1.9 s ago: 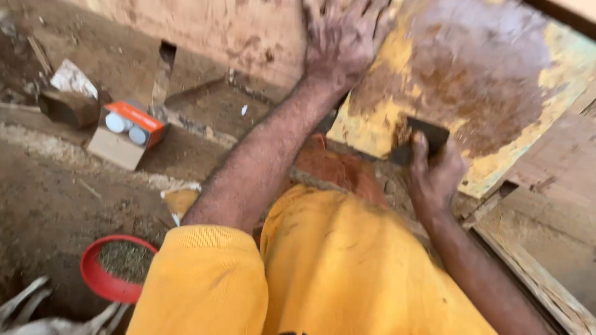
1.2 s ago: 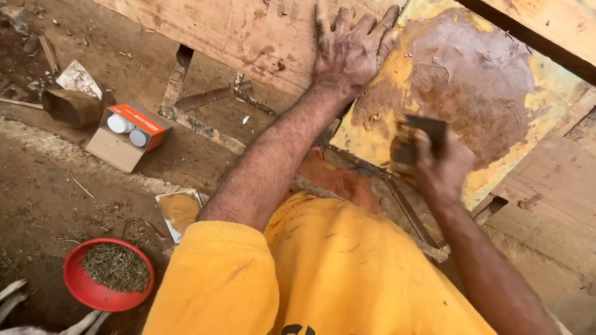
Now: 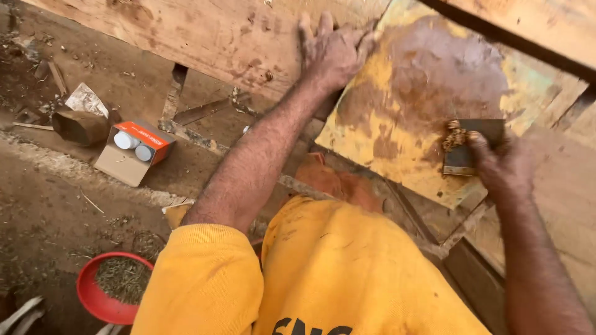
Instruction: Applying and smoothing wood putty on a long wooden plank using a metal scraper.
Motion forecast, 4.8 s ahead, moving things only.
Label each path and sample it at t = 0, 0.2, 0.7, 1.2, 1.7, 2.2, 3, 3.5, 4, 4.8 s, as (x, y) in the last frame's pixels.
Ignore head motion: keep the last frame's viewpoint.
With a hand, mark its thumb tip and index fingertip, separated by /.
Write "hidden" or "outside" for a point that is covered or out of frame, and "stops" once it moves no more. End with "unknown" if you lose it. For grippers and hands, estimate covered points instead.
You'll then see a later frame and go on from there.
flat metal scraper: (470, 144) (406, 137) (457, 165) (406, 165) (416, 170) (396, 155) (404, 178) (413, 175) stops
crumbly putty scrapings: (453, 138) (390, 129) (443, 157) (392, 155) (392, 157) (380, 141) (405, 166) (405, 165) (403, 171) (390, 166)
left hand: (375, 44)/(368, 36) (377, 30)/(376, 12) (367, 26)/(360, 24) (373, 31)/(367, 20) (369, 20)/(362, 12) (368, 13)/(362, 3) (409, 181)/(417, 147) (404, 167)/(410, 139) (412, 181)/(413, 167) (399, 176)/(388, 157)
right hand: (438, 142)/(440, 130) (426, 133)/(429, 125) (447, 157)/(451, 149) (421, 169)/(423, 164) (409, 161)/(416, 154) (396, 146)/(397, 137) (420, 178)/(406, 163) (421, 177)/(414, 164) (415, 175)/(411, 165) (417, 174)/(410, 165)

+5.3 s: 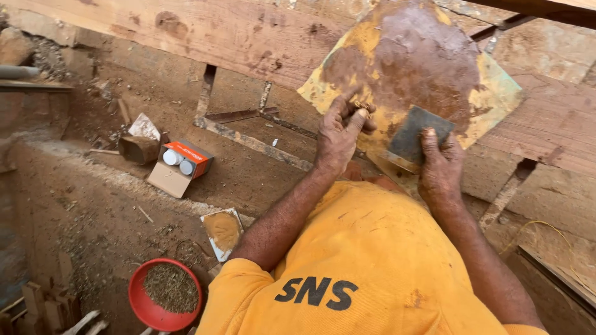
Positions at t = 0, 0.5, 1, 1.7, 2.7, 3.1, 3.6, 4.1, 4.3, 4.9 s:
flat metal scraper: (418, 138) (445, 140) (459, 138) (454, 156) (453, 212) (483, 256) outside (535, 306) (588, 301) outside
crumbly putty scrapings: (363, 114) (360, 110) (381, 122) (417, 142) hidden hidden hidden hidden hidden hidden
left hand: (361, 112)/(360, 95) (362, 114)/(354, 96) (365, 118)/(361, 113) (423, 140)/(423, 128) (417, 167)/(422, 158) (441, 204)/(445, 195) (517, 277)/(523, 268) (593, 261)/outside outside outside
right hand: (426, 132)/(421, 129) (460, 133)/(460, 130) (473, 134)/(472, 127) (467, 151)/(462, 141) (457, 211)/(454, 200) (493, 259)/(490, 246) outside/(525, 328) (548, 308)/(537, 301) outside/(594, 295) outside

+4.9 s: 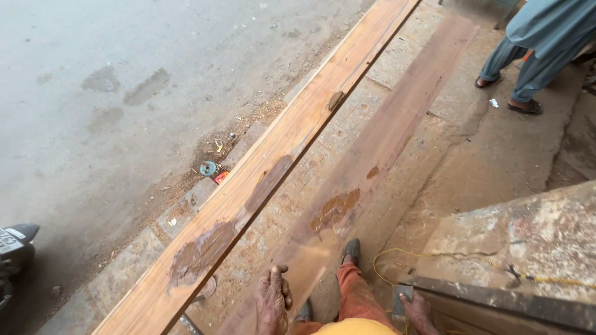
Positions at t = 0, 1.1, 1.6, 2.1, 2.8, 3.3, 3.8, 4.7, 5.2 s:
flat metal scraper: (401, 299) (388, 211) (411, 200) (383, 87) (347, 106) (322, 146) (342, 147) (333, 160) (336, 142)
brown lump of putty: (335, 100) (335, 100) (335, 100) (335, 100) (333, 103) (310, 139) (326, 147) (319, 162) (261, 188)
left hand: (278, 269)/(286, 268) (73, 126)/(77, 125) (131, 182)/(103, 173) (281, 210)/(273, 205) (305, 230)/(298, 230) (317, 169)/(297, 161) (330, 157)/(316, 148) (326, 162)/(311, 161) (241, 192)/(248, 187)
right hand: (400, 290)/(407, 290) (387, 206)/(392, 204) (408, 196)/(414, 194) (387, 89)/(388, 80) (345, 103)/(349, 103) (323, 136)/(316, 140) (342, 144)/(330, 147) (345, 167)/(343, 163) (346, 147)/(340, 142)

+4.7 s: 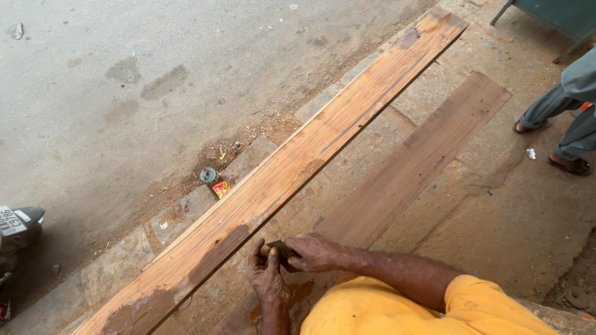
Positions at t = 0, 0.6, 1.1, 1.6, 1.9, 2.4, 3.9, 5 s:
flat metal scraper: (282, 253) (290, 232) (290, 229) (298, 243) (269, 278) outside outside outside
brown lump of putty: (266, 250) (184, 286) hidden hidden hidden hidden hidden hidden
left hand: (276, 251)/(263, 242) (157, 291)/(166, 285) outside (230, 300)/(216, 280) (240, 319)/(225, 303) outside outside outside
right hand: (292, 266)/(293, 256) (298, 241)/(295, 231) (296, 235)/(292, 221) (302, 253)/(302, 243) (278, 279)/(280, 269) outside/(243, 331) outside outside

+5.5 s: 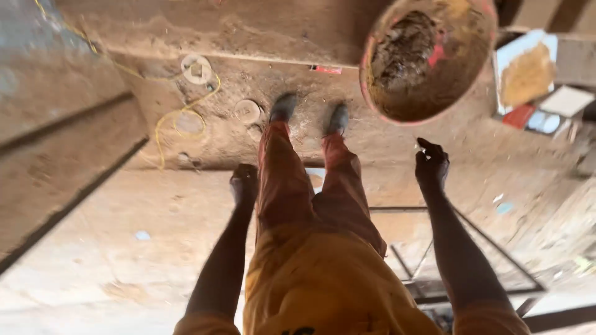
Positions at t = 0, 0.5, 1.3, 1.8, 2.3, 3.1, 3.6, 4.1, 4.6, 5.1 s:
flat metal scraper: (422, 149) (421, 84) (413, 75) (404, 72) (415, 71) (445, 95) (355, 145) (204, 228) outside outside
left hand: (251, 166)/(249, 168) (372, 121)/(362, 111) (377, 99)/(363, 100) (382, 99)/(364, 98) (380, 99)/(360, 97) (333, 120)/(318, 114) (296, 241)/(296, 244) (279, 254)/(282, 249) (309, 265)/(315, 257) (278, 288)/(283, 278)
right hand: (419, 150)/(418, 137) (417, 86)/(411, 80) (414, 84)/(416, 68) (407, 75)/(401, 71) (410, 86)/(410, 74) (454, 97)/(450, 91) (418, 93)/(406, 85) (202, 224)/(183, 223) outside outside

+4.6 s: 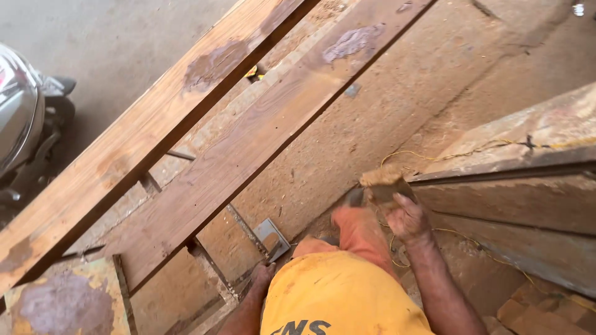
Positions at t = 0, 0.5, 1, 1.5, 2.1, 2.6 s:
flat metal scraper: (389, 190) (336, 75) (353, 80) (380, 63) (378, 52) outside
left hand: (277, 258)/(271, 259) (291, 227)/(286, 228) (299, 181)/(296, 184) (285, 208)/(284, 212) (279, 200)/(276, 208) (324, 158)/(324, 166)
right hand: (399, 194)/(393, 176) (343, 92)/(335, 70) (363, 99)/(351, 84) (391, 70)/(377, 65) (389, 62)/(372, 54) (497, 2)/outside

